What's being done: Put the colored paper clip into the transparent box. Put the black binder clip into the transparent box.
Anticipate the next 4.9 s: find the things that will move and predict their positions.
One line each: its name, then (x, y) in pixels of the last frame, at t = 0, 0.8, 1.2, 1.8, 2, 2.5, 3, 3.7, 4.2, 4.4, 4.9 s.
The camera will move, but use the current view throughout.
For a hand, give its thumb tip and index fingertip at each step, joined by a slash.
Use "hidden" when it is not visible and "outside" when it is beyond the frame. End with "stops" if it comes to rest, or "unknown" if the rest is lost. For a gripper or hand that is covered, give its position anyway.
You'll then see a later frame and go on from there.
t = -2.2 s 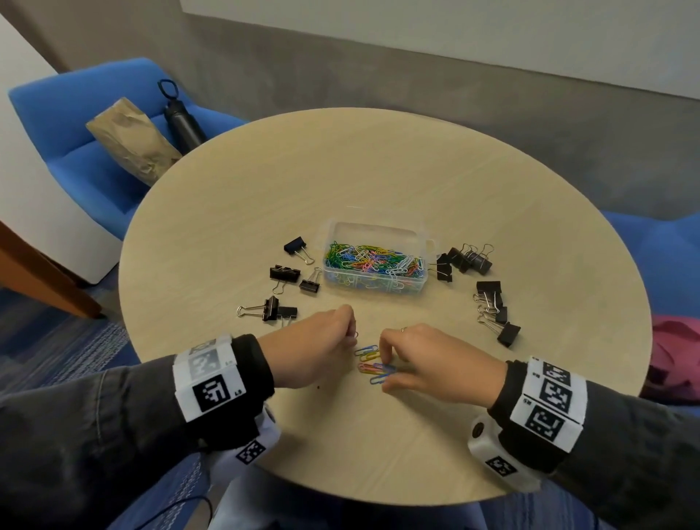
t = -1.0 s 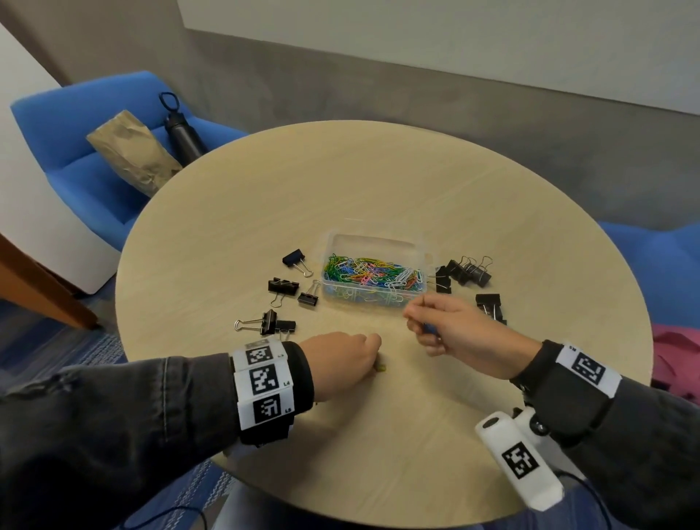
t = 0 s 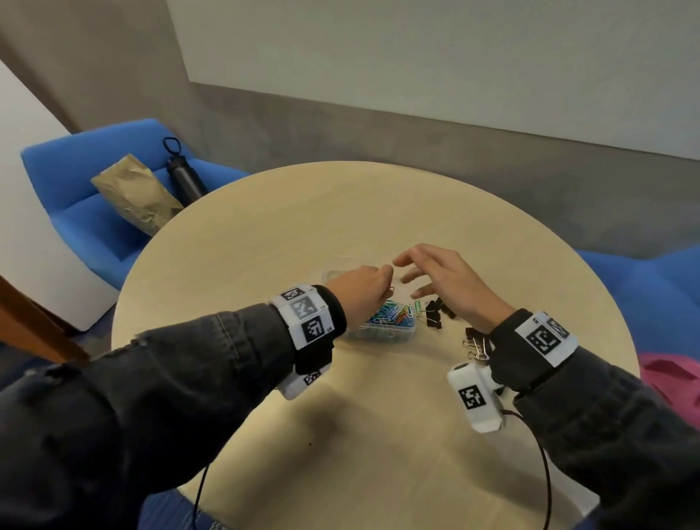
transparent plastic box: (383, 315) (383, 315) (372, 304) (367, 304) (371, 302) (377, 328) (374, 348) stops
black binder clip: (433, 315) (433, 315) (433, 315) (433, 315) (433, 315) (433, 315) (435, 313) (394, 319) (402, 322) stops
black binder clip: (446, 308) (446, 308) (446, 308) (446, 308) (446, 308) (446, 308) (446, 308) (446, 308) (446, 308) (446, 308) (382, 292)
left hand: (390, 287)/(381, 285) (357, 312)/(358, 285) (353, 329)/(359, 299) (350, 316)/(346, 314) (369, 315)/(374, 298) (384, 354)/(379, 305) (380, 383)/(383, 323) (385, 384)/(385, 328) (387, 380)/(391, 314) (387, 381)/(396, 313) (388, 381)/(389, 318)
right hand: (414, 248)/(396, 264) (416, 316)/(415, 291) (413, 309)/(415, 300) (396, 311)/(382, 312) (399, 324)/(379, 324) (414, 352)/(391, 341) (435, 321)/(427, 300) (395, 317)/(383, 306) (434, 277)/(421, 271) (449, 295)/(445, 287) (390, 280)/(382, 284)

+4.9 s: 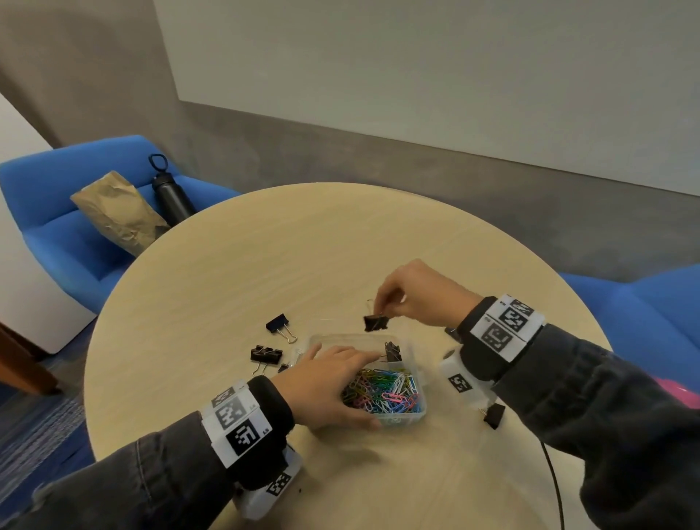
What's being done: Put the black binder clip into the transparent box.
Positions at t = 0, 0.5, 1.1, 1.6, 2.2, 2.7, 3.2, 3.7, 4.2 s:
black binder clip: (375, 322) (384, 352) stops
black binder clip: (461, 336) (461, 336) (461, 336) (387, 312) (369, 350) stops
black binder clip: (266, 355) (266, 355) (266, 355) (266, 355) (266, 355) (270, 354) (275, 325) (347, 353) (357, 353)
left hand: (382, 419)/(382, 350) (385, 416)/(376, 347) (384, 417)/(383, 355) (365, 377)/(351, 329) (262, 323)/(281, 313) (279, 361)/(273, 348) (269, 317)/(275, 320) (346, 345)/(353, 344) (300, 330)/(314, 310)
right hand: (383, 311)/(375, 314) (393, 314)/(369, 332) (455, 318)/(455, 306) (393, 304)/(390, 305) (377, 329)/(360, 351) (438, 338)/(415, 345) (477, 334)/(461, 337) (483, 370)/(464, 338) (466, 390)/(452, 365)

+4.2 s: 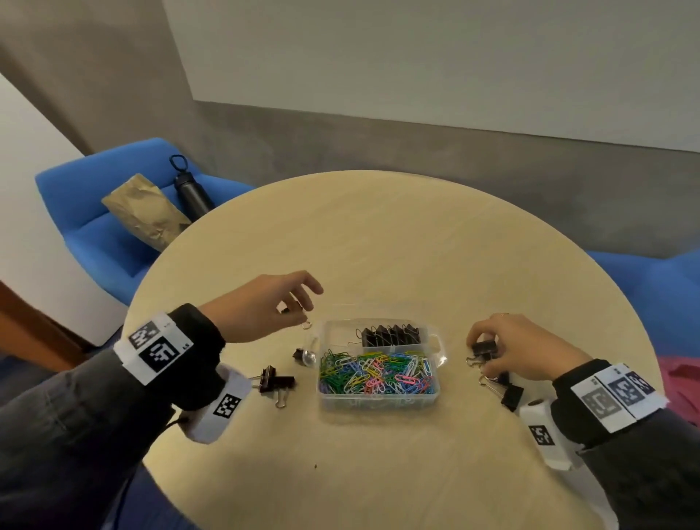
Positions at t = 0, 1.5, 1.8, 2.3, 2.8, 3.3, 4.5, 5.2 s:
black binder clip: (268, 379) (268, 379) (268, 379) (334, 306) (347, 337) hidden (353, 337) (353, 337)
black binder clip: (485, 350) (488, 335) (434, 298) (366, 279) (363, 292) (345, 294) (339, 318) (339, 318)
black binder clip: (300, 356) (300, 356) (300, 356) (300, 356) (300, 356) (300, 356) (303, 349) (319, 295)
black binder clip: (511, 397) (511, 397) hidden hidden hidden hidden (509, 388) (412, 306)
left hand: (309, 315)/(323, 295) (332, 320)/(361, 312) (369, 294)/(377, 291) (331, 292)/(330, 295) (348, 326)/(337, 320) (335, 318)/(334, 317) (316, 361)/(298, 347) (321, 292)/(318, 287)
right hand: (482, 372)/(466, 347) (477, 358)/(474, 337) (428, 312)/(421, 296) (363, 285)/(359, 280) (364, 294)/(365, 281) (354, 301)/(344, 288) (493, 414)/(497, 381) (399, 312)/(409, 310)

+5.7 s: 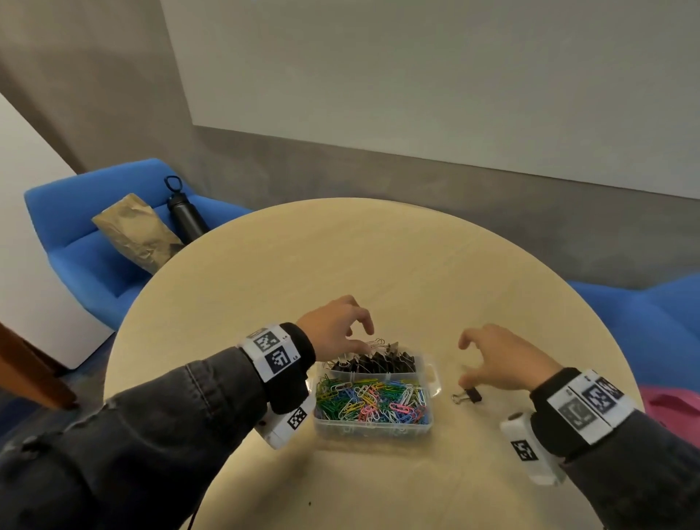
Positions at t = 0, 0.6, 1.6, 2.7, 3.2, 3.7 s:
transparent plastic box: (372, 392) (372, 392) (372, 392) (372, 392) (372, 392) (372, 375)
black binder clip: (333, 333) (354, 344) (354, 344) hidden hidden hidden
black binder clip: (474, 394) (467, 396) (379, 346) hidden hidden hidden
black binder clip: (279, 414) (277, 414) (298, 339) hidden hidden hidden
left hand: (373, 348)/(371, 334) (294, 409)/(295, 373) (305, 350)/(307, 340) (347, 327)/(339, 298) (329, 356)/(327, 319) (326, 343)/(323, 336)
right hand: (457, 381)/(457, 350) (458, 387)/(460, 369) (418, 348)/(415, 336) (427, 383)/(419, 354) (425, 386)/(419, 360) (426, 350)/(424, 346)

